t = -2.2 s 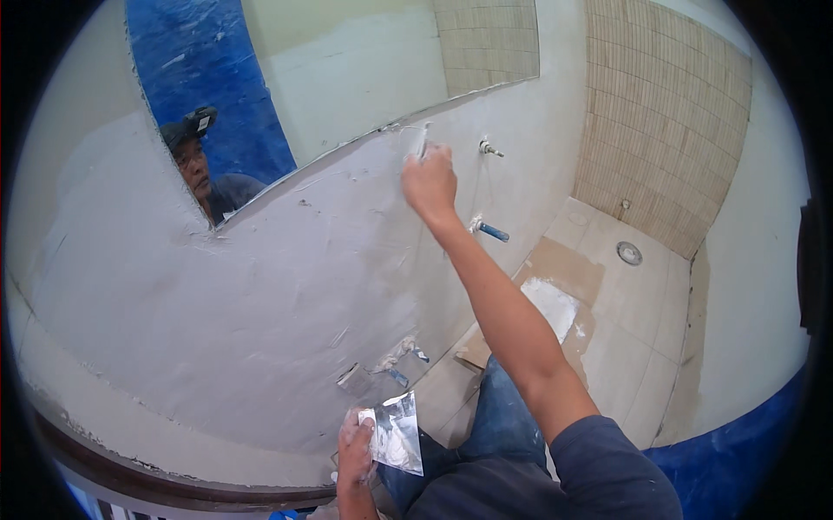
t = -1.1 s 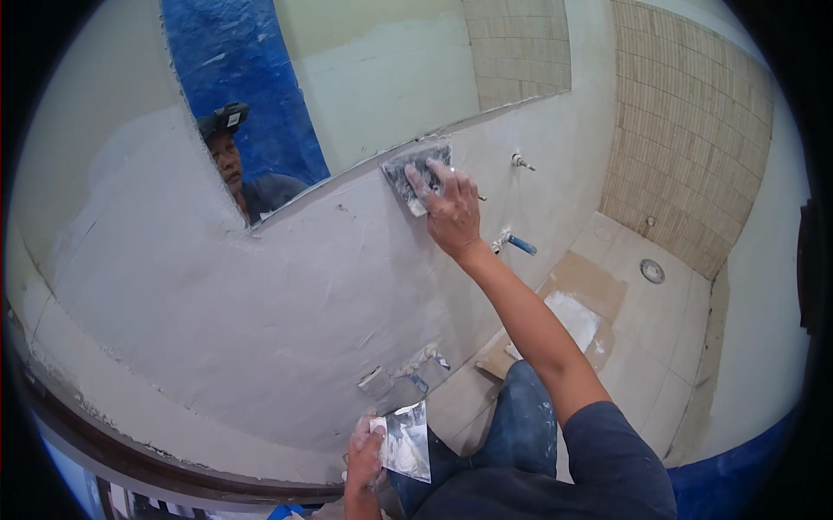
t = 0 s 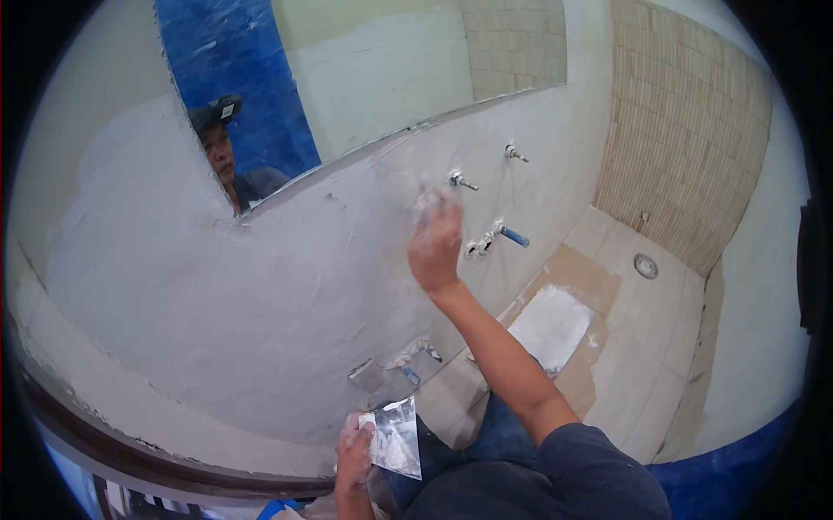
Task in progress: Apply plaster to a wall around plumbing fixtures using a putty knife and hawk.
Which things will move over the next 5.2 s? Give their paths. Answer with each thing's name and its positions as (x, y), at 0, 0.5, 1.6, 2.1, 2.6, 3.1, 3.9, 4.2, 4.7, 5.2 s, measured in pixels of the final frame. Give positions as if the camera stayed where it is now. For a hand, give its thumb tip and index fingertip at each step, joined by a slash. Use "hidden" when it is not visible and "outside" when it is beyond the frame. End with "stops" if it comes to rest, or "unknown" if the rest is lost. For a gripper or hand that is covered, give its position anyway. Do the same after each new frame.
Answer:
plaster-smeared gray putty knife: (427, 204) (362, 198) (443, 200) (473, 140) (358, 209) (394, 187) (416, 155) (414, 220) (423, 171) (411, 280)
right hand: (421, 208)/(426, 174) (375, 222)/(379, 183) (433, 203)/(442, 175) (465, 137)/(469, 139) (379, 229)/(379, 189) (406, 205)/(410, 175) (434, 171)/(407, 155) (434, 229)/(411, 208) (415, 180)/(428, 163) (417, 299)/(404, 269)

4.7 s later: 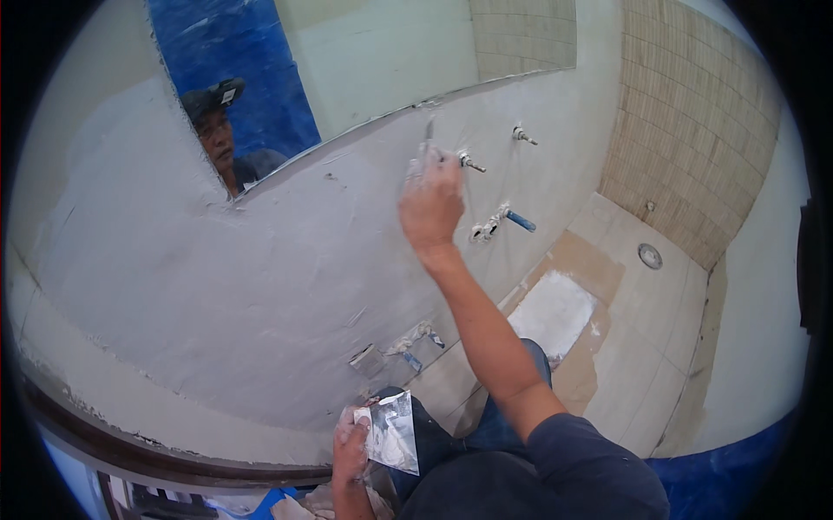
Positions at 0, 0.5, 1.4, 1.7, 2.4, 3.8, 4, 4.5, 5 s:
plaster-smeared gray putty knife: (423, 153) (410, 267) (460, 391) (462, 390) (477, 253) (422, 223) (458, 170) (361, 234) (404, 221)
shiny steel scraper with plaster: (391, 433) (389, 414) (426, 379) (420, 377) (254, 356) (259, 376) (264, 374) (257, 378) (257, 377)
left hand: (364, 416)/(369, 409) (363, 405)/(367, 394) (420, 357)/(419, 346) (402, 354)/(404, 347) (252, 323)/(255, 318) (249, 342)/(256, 337) (253, 340)/(259, 333) (251, 342)/(255, 339) (245, 342)/(248, 342)
right hand: (415, 163)/(428, 145) (417, 286)/(402, 255) (492, 391)/(459, 406) (500, 389)/(459, 403) (482, 265)/(479, 250) (420, 223)/(422, 188) (452, 184)/(463, 159) (387, 248)/(379, 205) (409, 245)/(404, 209)

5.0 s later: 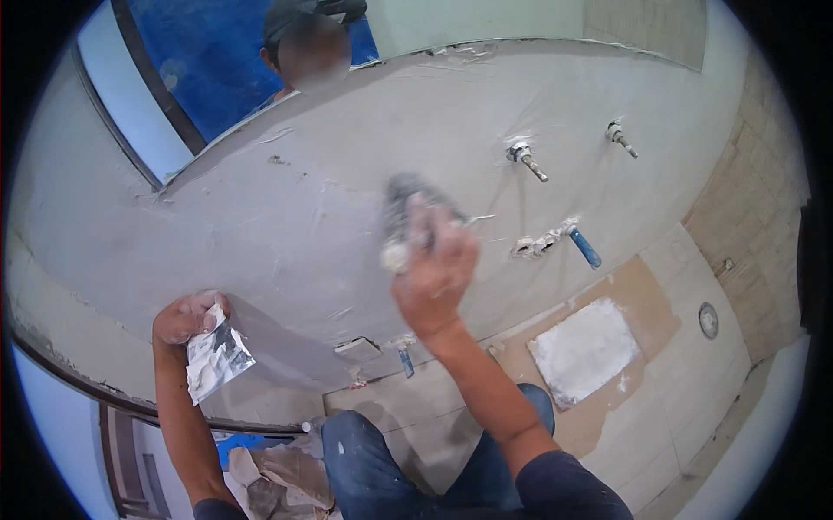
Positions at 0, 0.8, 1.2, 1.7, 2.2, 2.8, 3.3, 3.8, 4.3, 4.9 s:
plaster-smeared gray putty knife: (414, 217) (491, 181) (514, 204) (440, 183) (555, 223) (482, 258) (438, 232) (448, 192) (533, 238) (456, 232)
shiny steel scraper with plaster: (216, 355) (229, 350) stops
left hand: (209, 319)/(217, 315) (222, 319)/(234, 312) (224, 314)/(236, 310) (229, 315)/(238, 311) (228, 318)/(238, 313) stops
right hand: (418, 248)/(414, 202) (497, 204)/(495, 162) (509, 230)/(513, 186) (439, 215)/(442, 162) (541, 227)/(552, 205) (477, 264)/(481, 230) (454, 255)/(454, 215) (446, 227)/(451, 176) (521, 243)/(534, 229) (451, 258)/(452, 219)

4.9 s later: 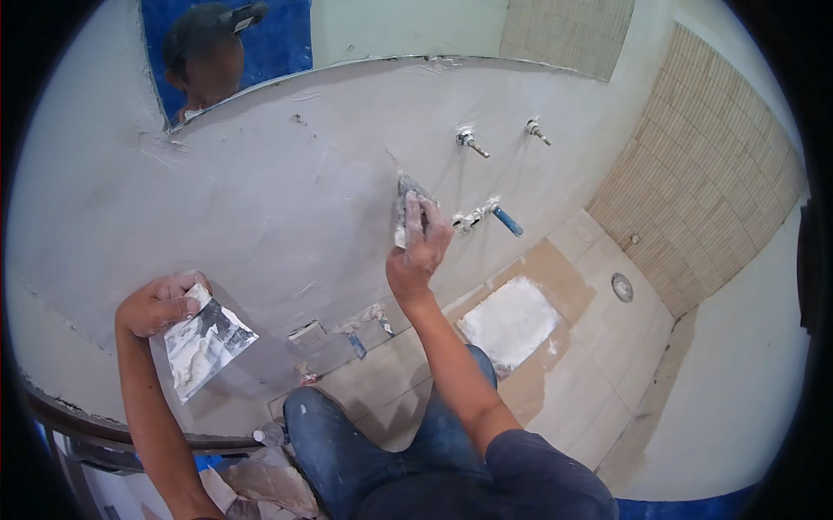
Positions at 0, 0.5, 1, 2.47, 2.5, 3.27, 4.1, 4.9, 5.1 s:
plaster-smeared gray putty knife: (411, 208) (442, 241) (330, 215) (385, 159) (380, 155) (295, 124) (350, 112) (238, 152) (244, 142)
right hand: (405, 232)/(411, 196) (431, 245)/(443, 235) (326, 228)/(362, 196) (394, 196)/(374, 146) (397, 187)/(376, 139) (307, 139)/(266, 122) (367, 123)/(323, 104) (257, 169)/(206, 153) (260, 160)/(209, 143)

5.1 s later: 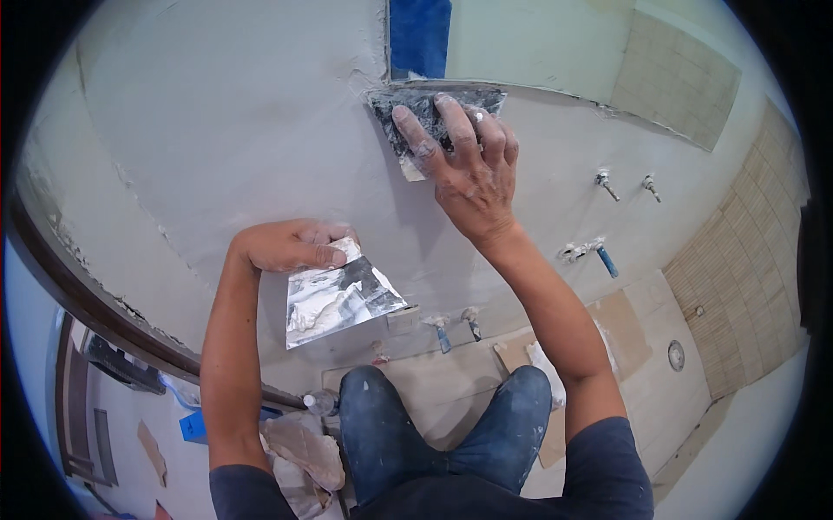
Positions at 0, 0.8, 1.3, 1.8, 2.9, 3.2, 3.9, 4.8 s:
plaster-smeared gray putty knife: (433, 125) (442, 168) (450, 153) (503, 365) (478, 376) (505, 244) (452, 125) (461, 133)
shiny steel scraper with plaster: (338, 294) (335, 291) (336, 293) (417, 312) (404, 328) (306, 313) (296, 314) (298, 317)
left hand: (345, 258)/(351, 261) (342, 256)/(353, 258) (342, 257)/(351, 256) (395, 291)/(403, 283) (394, 295)/(399, 290) (306, 278)/(315, 275) (293, 282)/(308, 280) (294, 285)/(308, 281)
right hand: (440, 145)/(402, 113) (460, 191)/(421, 156) (463, 176)/(428, 145) (474, 359)/(492, 344) (505, 384)/(471, 386) (511, 265)/(508, 231) (461, 146)/(423, 114) (470, 151)/(433, 115)

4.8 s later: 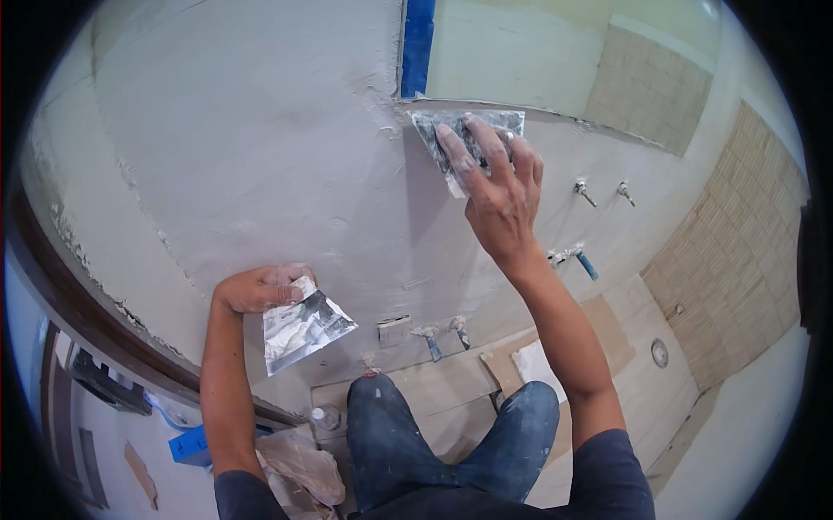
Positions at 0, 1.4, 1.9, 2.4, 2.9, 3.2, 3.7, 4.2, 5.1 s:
plaster-smeared gray putty knife: (466, 147) (401, 146) (366, 129) (305, 159) (299, 117) (358, 92) (423, 151) (418, 148) (440, 208)
right hand: (472, 163)/(443, 130) (406, 170)/(381, 127) (374, 175)/(385, 103) (323, 194)/(343, 128) (304, 160)/(347, 94) (337, 129)/(388, 76) (419, 180)/(390, 148) (424, 176)/(389, 144) (444, 223)/(415, 194)

